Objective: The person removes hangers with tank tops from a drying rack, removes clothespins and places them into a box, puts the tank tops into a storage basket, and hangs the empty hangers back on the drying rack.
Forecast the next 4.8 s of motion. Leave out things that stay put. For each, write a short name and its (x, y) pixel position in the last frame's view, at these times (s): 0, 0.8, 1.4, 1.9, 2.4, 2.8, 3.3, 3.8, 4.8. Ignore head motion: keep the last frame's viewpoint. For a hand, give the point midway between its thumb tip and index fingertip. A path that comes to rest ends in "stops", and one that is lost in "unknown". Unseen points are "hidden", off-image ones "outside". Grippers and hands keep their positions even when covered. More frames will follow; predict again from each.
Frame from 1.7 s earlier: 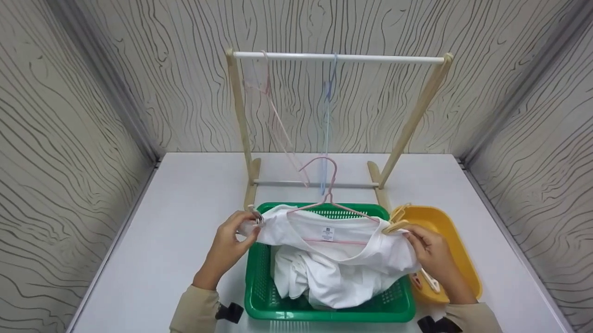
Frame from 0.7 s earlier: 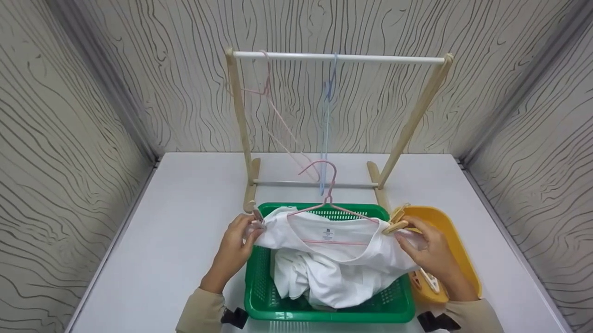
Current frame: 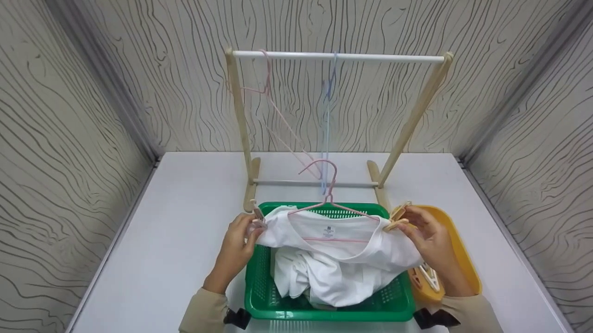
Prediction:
yellow clothespin: (397, 219) (403, 219) (409, 217) (413, 215) (422, 214) (432, 216) (444, 219) (446, 227) (443, 244)
right hand: (407, 225) (412, 227) (422, 224) (426, 222) (432, 223) (443, 225) (454, 229) (452, 234) (447, 254)

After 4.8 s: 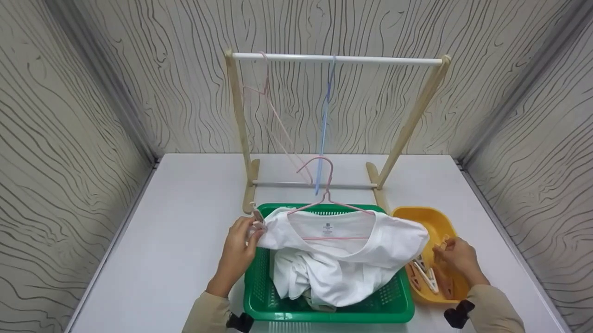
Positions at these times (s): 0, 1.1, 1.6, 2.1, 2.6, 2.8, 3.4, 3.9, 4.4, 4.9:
right hand: (446, 256) (442, 263) (437, 251) (431, 229) (414, 218) (411, 217) (401, 214) (380, 219) (349, 231) (318, 240)

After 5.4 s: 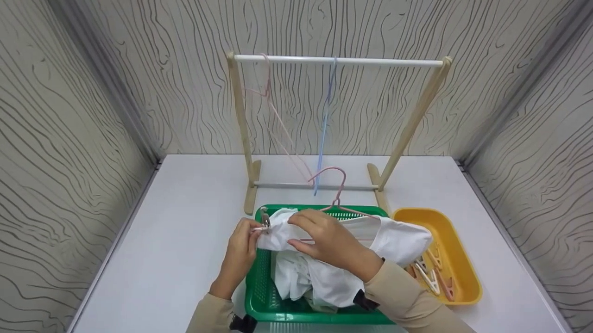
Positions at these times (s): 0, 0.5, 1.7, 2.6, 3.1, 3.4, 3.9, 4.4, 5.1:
white tank top: (334, 275) (331, 277) (364, 250) (364, 250) (364, 250) (364, 251) (364, 252) (366, 255) (337, 268)
gray-brown clothespin: (265, 218) (266, 219) (268, 225) (268, 225) (267, 224) (268, 226) (276, 234) (295, 236) (323, 228)
right hand: (295, 240) (281, 234) (270, 237) (271, 232) (270, 235) (272, 238) (280, 246) (298, 247) (328, 239)

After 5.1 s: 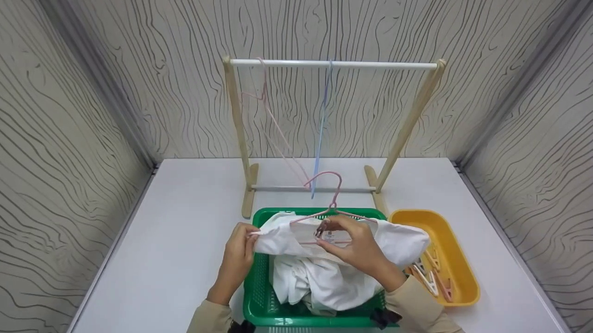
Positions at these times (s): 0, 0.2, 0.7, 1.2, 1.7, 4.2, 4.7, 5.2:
gray-brown clothespin: (321, 230) (329, 227) (350, 221) (375, 214) (397, 210) hidden hidden hidden
right hand: (326, 241) (334, 237) (357, 233) (384, 225) (407, 221) unknown

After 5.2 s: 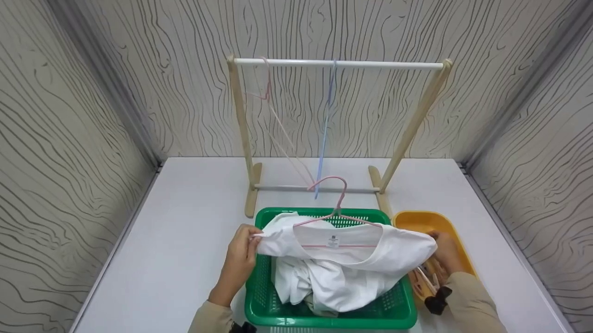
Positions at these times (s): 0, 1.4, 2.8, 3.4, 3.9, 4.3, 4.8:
pink wire hanger: (336, 215) (337, 214) (336, 211) (329, 211) (320, 213) (316, 215) (315, 215)
left hand: (269, 243) (269, 243) (270, 243) (276, 240) (284, 236) (280, 236) (279, 236)
right hand: (433, 246) (428, 234) (407, 246) (399, 244) (392, 245) (405, 244) (417, 243)

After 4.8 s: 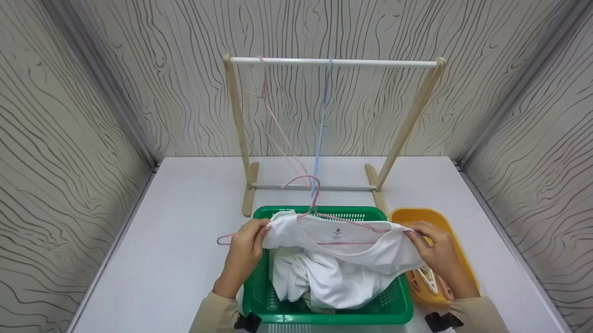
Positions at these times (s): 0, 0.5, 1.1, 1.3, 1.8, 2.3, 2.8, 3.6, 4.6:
white tank top: (343, 263) (345, 261) (345, 260) (344, 260) (335, 259) (327, 256) (322, 257) (326, 257) (327, 262)
pink wire hanger: (312, 213) (310, 213) (308, 211) (306, 209) (297, 205) (284, 201) (291, 205) (310, 212) (328, 221)
left hand: (276, 234) (274, 235) (274, 233) (274, 233) (266, 231) (255, 228) (259, 231) (275, 233) (290, 237)
right hand: (413, 239) (421, 241) (421, 245) (419, 245) (404, 245) (404, 245) (402, 246) (404, 237) (391, 245)

